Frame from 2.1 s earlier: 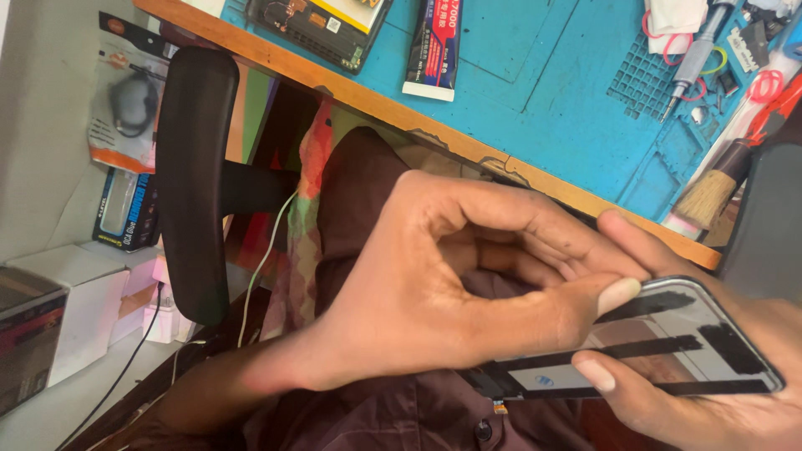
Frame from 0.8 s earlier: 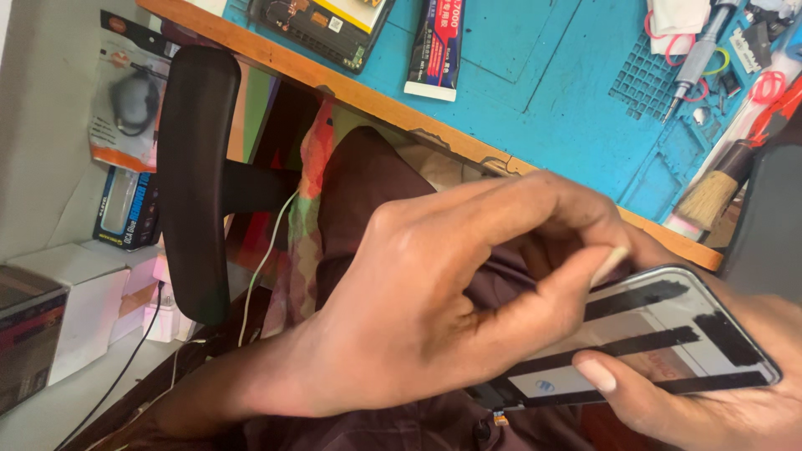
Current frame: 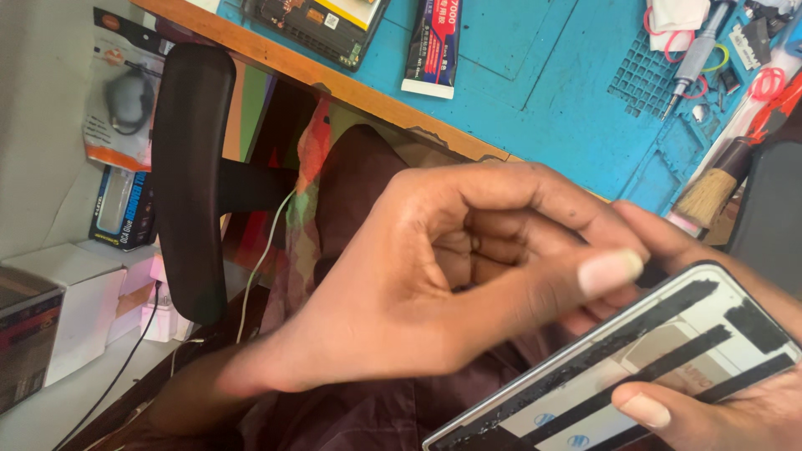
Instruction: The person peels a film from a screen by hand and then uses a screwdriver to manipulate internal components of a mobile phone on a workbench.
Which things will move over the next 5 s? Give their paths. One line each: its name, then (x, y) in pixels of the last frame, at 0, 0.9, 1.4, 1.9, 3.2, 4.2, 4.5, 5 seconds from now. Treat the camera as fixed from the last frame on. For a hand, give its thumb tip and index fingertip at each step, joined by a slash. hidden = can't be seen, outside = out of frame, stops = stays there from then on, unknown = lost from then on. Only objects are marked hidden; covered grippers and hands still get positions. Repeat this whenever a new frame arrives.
phone screen with black tape strips: (627, 373) (616, 362) (593, 358) (602, 358) (615, 362) (610, 330) (618, 333) (622, 354)
left hand: (591, 272)/(616, 266) (581, 291)/(591, 282) (585, 285)/(596, 254) (574, 305)/(586, 278) (572, 306)/(575, 284) (541, 277)/(517, 300) (541, 283)/(527, 295) (577, 281)/(588, 253)
right hand: (623, 373)/(640, 215) (589, 370)/(617, 224) (588, 377)/(602, 226) (600, 387)/(609, 245) (597, 374)/(613, 227) (554, 354)/(575, 224) (586, 371)/(596, 218) (600, 372)/(614, 221)

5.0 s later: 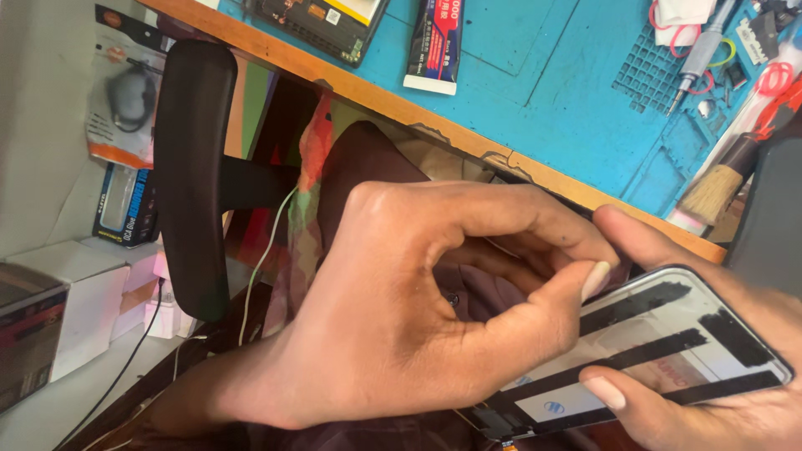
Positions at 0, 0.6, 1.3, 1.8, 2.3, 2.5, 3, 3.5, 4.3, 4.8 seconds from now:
phone screen with black tape strips: (627, 357) (612, 355) (653, 299) (677, 344) (672, 344) (664, 338) (651, 334) (675, 338) (670, 338) (643, 346)
left hand: (583, 287)/(594, 257) (576, 292)/(584, 267) (594, 269)/(609, 225) (572, 277)/(592, 253) (579, 296)/(563, 263) (515, 313)/(537, 260) (495, 297)/(546, 225) (483, 232)/(517, 207) (570, 266)/(602, 252) (529, 288)/(537, 256)
right hand: (604, 374)/(620, 221) (592, 378)/(598, 235) (639, 308)/(672, 248) (670, 337)/(679, 301) (628, 341)/(624, 301) (634, 339)/(644, 295) (624, 333)/(627, 276) (650, 332)/(665, 292) (653, 351)/(664, 298) (622, 341)/(630, 283)

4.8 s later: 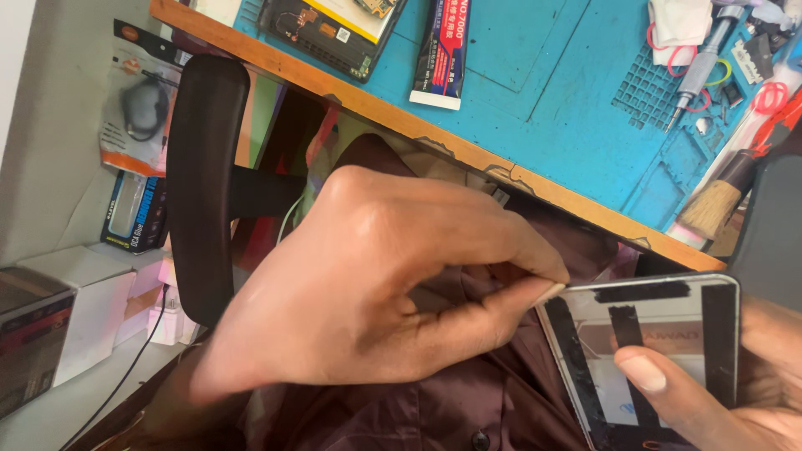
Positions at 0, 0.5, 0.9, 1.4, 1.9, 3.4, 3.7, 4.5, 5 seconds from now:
phone screen with black tape strips: (645, 357) (624, 348) (623, 347) (614, 346) (598, 349) (598, 347) (592, 350) (606, 349) (603, 343)
left hand: (537, 302)/(545, 270) (495, 315)/(522, 263) (559, 265)/(564, 237) (577, 263)/(597, 245) (566, 274)/(584, 248) (574, 281)/(573, 256) (550, 318)/(536, 290) (568, 254)/(561, 221) (605, 247)/(604, 218)
right hand: (625, 352)/(633, 294) (612, 340)/(606, 285) (612, 348)/(600, 282) (605, 344)/(592, 282) (592, 346)/(585, 284) (578, 345)/(578, 284) (563, 344)/(573, 282) (590, 350)/(587, 280) (581, 344)/(577, 302)

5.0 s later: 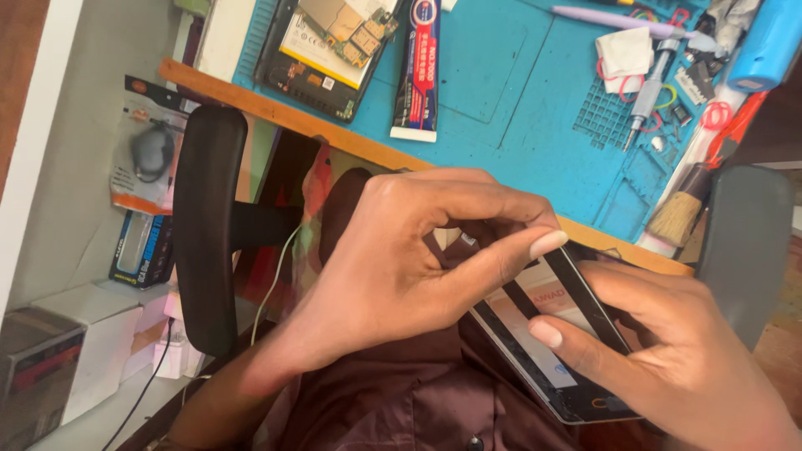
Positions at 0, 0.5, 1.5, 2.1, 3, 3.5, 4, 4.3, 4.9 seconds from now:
phone screen with black tape strips: (556, 326) (545, 253) outside outside stops
left hand: (539, 242)/(540, 221) (582, 187)/(537, 168) outside outside outside (572, 10)/outside (575, 34)/outside (561, 10)/outside (540, 17)/outside
right hand: (549, 335)/(545, 299) (549, 256)/(534, 224) outside outside (410, 51)/(436, 36) outside (591, 34)/(569, 12) (572, 58)/(556, 42) (551, 87)/(544, 70)

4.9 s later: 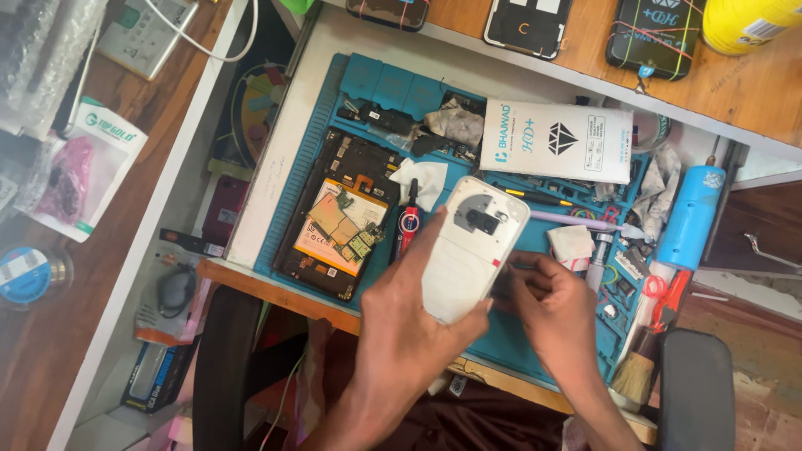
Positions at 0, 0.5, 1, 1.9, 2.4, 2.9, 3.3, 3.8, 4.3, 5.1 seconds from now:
white phone body: (470, 251) (537, 296) (552, 279) (544, 272) stops
silver precision screwdriver: (598, 266) (598, 266) (598, 266) (598, 266) (648, 264) (607, 258) (558, 272) (573, 263) (562, 324) (584, 330)
purple pry stick: (584, 222) (571, 224) (616, 195) (660, 217) stops
left hand: (484, 305)/(439, 209) (537, 355)/(509, 253) (552, 331)/(549, 263) (565, 311)/(549, 241) (502, 277)/(494, 246) (452, 321)/(450, 220) (453, 318)/(453, 216) (463, 290)/(463, 222) (468, 255)/(469, 236) (505, 342)/(512, 333)
right hand: (511, 276)/(506, 258) (582, 236)/(589, 215) (635, 224)/(639, 199) (597, 258)/(627, 240) (634, 270)/(621, 256) (567, 256)/(581, 252) (518, 277)/(523, 261) (547, 266)/(545, 253) (537, 335)/(539, 312) (534, 360)/(543, 331)

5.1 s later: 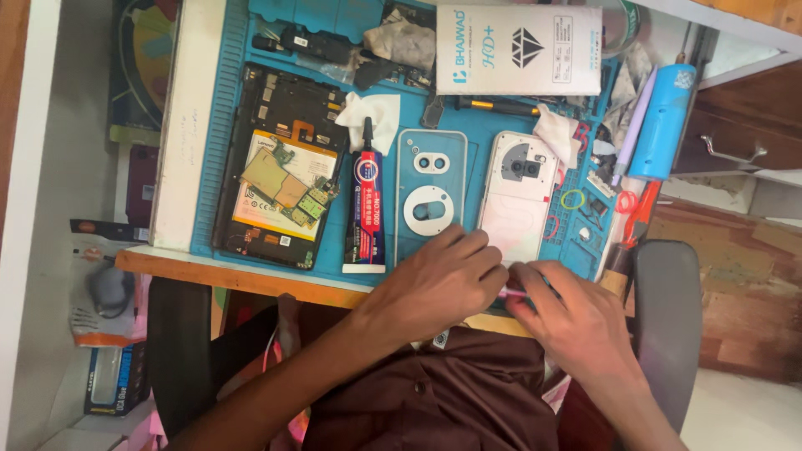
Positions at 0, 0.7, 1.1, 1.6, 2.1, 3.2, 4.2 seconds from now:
silver precision screwdriver: (564, 264) (583, 263) (543, 271) (482, 243) (584, 217) (599, 226) (575, 157)
left hand: (483, 288)/(489, 277) (484, 281)/(489, 274) (446, 272)/(463, 253) (410, 240)/(425, 218) (479, 280)/(496, 259) (426, 239)/(432, 225) (483, 200)/(484, 174)
right hand: (515, 299)/(521, 268) (561, 267)/(573, 250) (527, 275)/(537, 255) (465, 248)/(470, 234) (553, 214)/(561, 215) (586, 225)/(617, 173) (562, 169)/(607, 96)

